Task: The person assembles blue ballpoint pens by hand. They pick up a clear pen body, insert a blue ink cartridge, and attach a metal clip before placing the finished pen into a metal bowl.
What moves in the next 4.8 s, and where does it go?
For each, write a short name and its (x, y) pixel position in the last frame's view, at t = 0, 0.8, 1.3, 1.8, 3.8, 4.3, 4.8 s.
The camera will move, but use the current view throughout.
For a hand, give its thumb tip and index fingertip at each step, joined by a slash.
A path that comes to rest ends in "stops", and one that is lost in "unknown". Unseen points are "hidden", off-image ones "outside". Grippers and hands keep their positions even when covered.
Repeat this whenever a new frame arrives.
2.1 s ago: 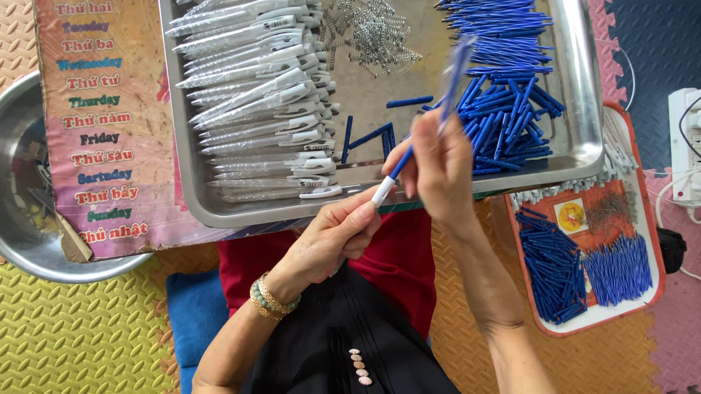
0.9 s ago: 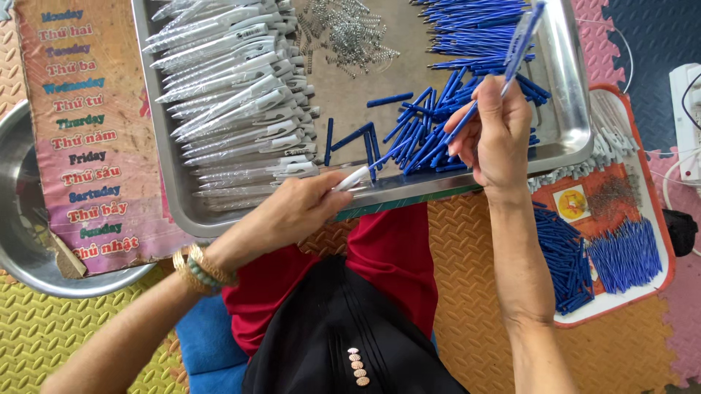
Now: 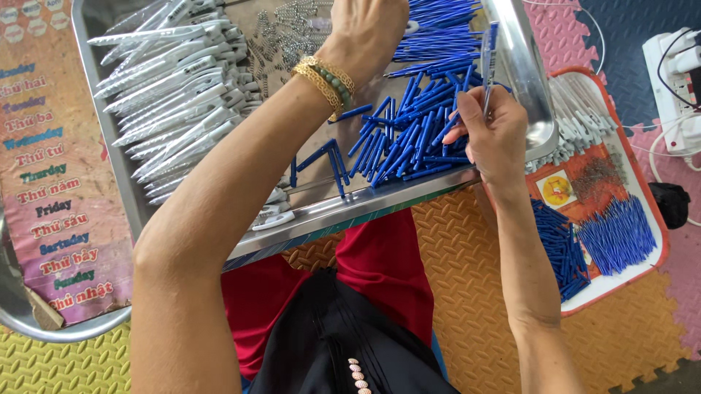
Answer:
clear pen with blue end: (489, 77) (488, 106) (442, 195) (382, 234) hidden hidden (419, 221)
clear and white pen body: (378, 26) (274, 27) (202, 27) (146, 31) hidden hidden hidden
bunch of white and blue pens: hidden hidden hidden hidden (59, 237) (53, 261) outside
left hand: (377, 8)/(388, 17) (275, 41)/(266, 50) (197, 63)/(185, 60) (139, 69)/(126, 33) (104, 244)/(69, 257) (93, 255)/(88, 258) outside
right hand: (459, 93)/(459, 112) (464, 119)/(466, 124) (426, 207)/(421, 209) (373, 241)/(376, 240) unknown

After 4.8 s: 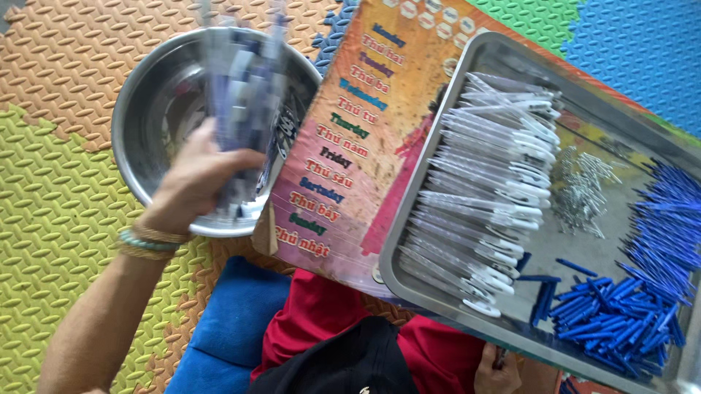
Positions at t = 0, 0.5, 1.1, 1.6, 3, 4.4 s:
clear pen with blue end: (499, 356) (492, 350) (488, 350) (480, 354) outside (690, 327)
bunch of white and blue pens: (243, 109) (372, 147) (393, 156) stops
clear and white pen body: hidden hidden (358, 118) (420, 217) (506, 345) (522, 355)
left hand: (270, 158)/(254, 128) (379, 190)/(357, 149) (352, 142)/(338, 145) (419, 245)/(432, 213) (514, 354)/(527, 329) (534, 352)/(549, 337)
right hand: (493, 342)/(491, 358) (485, 340)/(488, 353) (480, 341)/(481, 358) (474, 348)/(466, 357) (553, 366)/(558, 368) (640, 346)/(592, 338)

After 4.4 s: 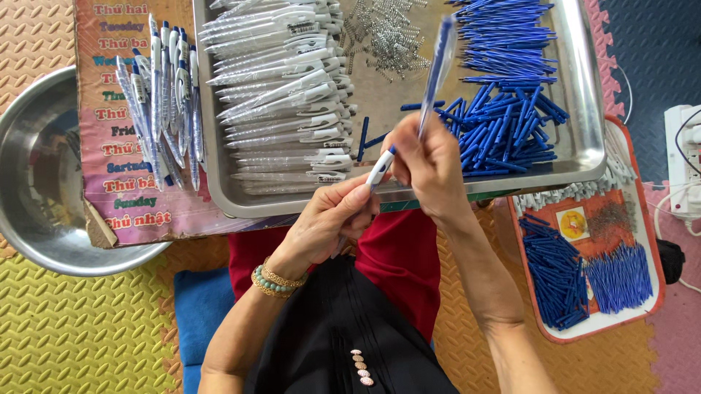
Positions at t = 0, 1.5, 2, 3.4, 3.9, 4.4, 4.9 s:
clear pen with blue end: (435, 79) (520, 85) (554, 132) (568, 43) (568, 49) (566, 95) (550, 166)
clear and white pen body: (364, 199) (347, 144) (421, 61) hidden (359, 16) outside hidden
left hand: (365, 190)/(385, 171) (361, 139)/(376, 127) (440, 61)/(447, 74) (391, 25)/(379, 37) (374, 78)/(364, 70) (301, 13)/(310, 8) (167, 45)/(164, 31)
right hand: (405, 123)/(386, 145) (509, 103)/(508, 114) (534, 145)/(527, 153) (549, 55)/(539, 56) (542, 66)/(534, 64) (542, 115)/(530, 115) (520, 182)/(514, 180)

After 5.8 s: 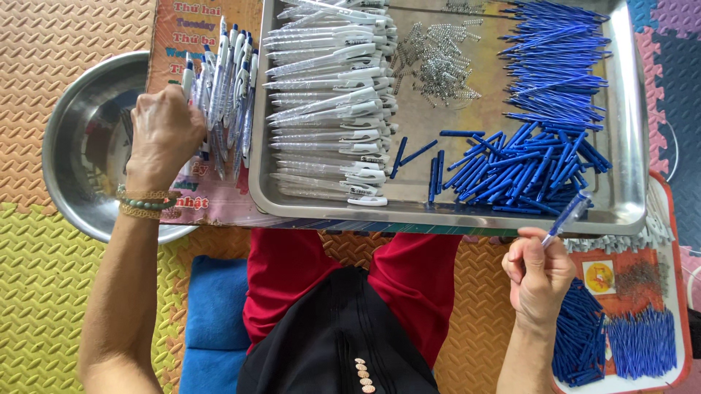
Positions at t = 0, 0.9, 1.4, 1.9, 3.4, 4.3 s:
clear pen with blue end: (560, 224) (504, 234) (499, 237) (475, 273) (518, 141) (629, 120)
clear and white pen body: (185, 101) (388, 215) (394, 219) (398, 218) (400, 204) (421, 157)
left hand: (183, 110)/(187, 126) (391, 218)/(403, 195) (401, 225)/(410, 197) (407, 217)/(414, 190) (410, 202)/(423, 206) (429, 164)/(426, 182)
right hand: (533, 240)/(520, 239) (436, 220)/(439, 215) (429, 216)/(436, 215) (414, 220)/(423, 222) (514, 159)/(522, 167) (585, 120)/(573, 132)

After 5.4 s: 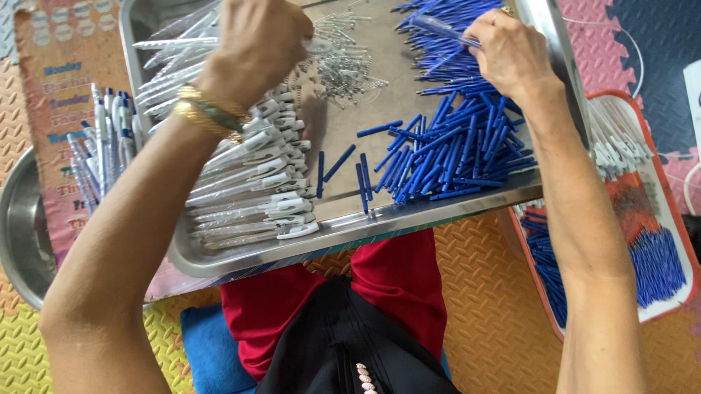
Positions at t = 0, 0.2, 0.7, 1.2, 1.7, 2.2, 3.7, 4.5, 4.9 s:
clear pen with blue end: (451, 33) (455, 28) (395, 46) (457, 28) (465, 45) (471, 65) (553, 180) (440, 226) (378, 187)
clear and white pen body: (287, 46) (226, 46) (188, 48) (188, 48) (188, 48) (188, 48) hidden hidden hidden
clear and white pen body: hidden hidden hidden hidden hidden hidden hidden (25, 252) (276, 267)
left hand: (300, 45)/(301, 41) (252, 54)/(252, 39) (284, 77)/(281, 50) (343, 67)/(333, 90) (328, 68)/(317, 86) (424, 82)/(422, 92) (71, 118)/(50, 151) (62, 251)/(38, 245) (286, 281)/(273, 267)
right hand: (469, 49)/(467, 36) (472, 48)/(477, 33) (400, 74)/(404, 67) (448, 61)/(456, 58) (469, 67)/(473, 62) (488, 77)/(487, 68) (573, 165)/(533, 171) (417, 249)/(394, 249) (348, 225)/(338, 213)

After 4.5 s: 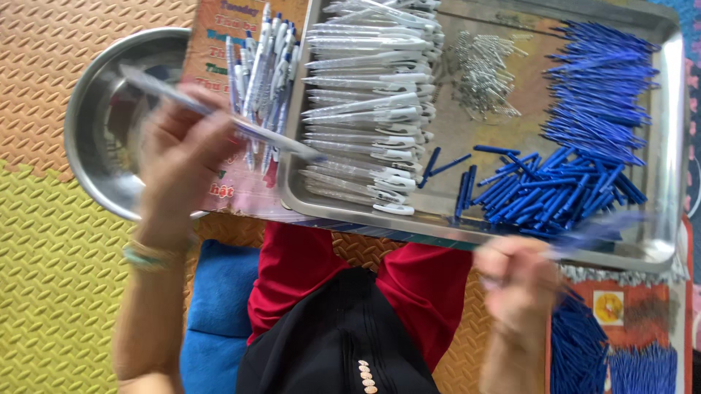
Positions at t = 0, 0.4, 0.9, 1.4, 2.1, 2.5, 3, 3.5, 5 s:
clear pen with blue end: (564, 248) (509, 193) (582, 223) (525, 263) (478, 301) (594, 261) (528, 190) (574, 148) (630, 115)
clear and white pen body: (219, 114) (389, 226) (406, 232) (413, 232) (417, 225) (415, 232) (423, 236) (409, 240) (452, 59)
left hand: (243, 127)/(232, 113) (402, 240)/(397, 222) (410, 232)/(426, 219) (420, 238)/(435, 217) (422, 230)/(434, 200) (425, 220)/(445, 210) (436, 222)/(459, 217) (426, 226)/(447, 224) (465, 72)/(469, 58)
right hand: (533, 260)/(497, 254) (464, 215)/(455, 202) (568, 229)/(508, 203) (458, 236)/(474, 238) (429, 236)/(441, 245) (530, 224)/(490, 231) (484, 193)/(463, 197) (532, 170)/(518, 183) (580, 128)/(572, 133)

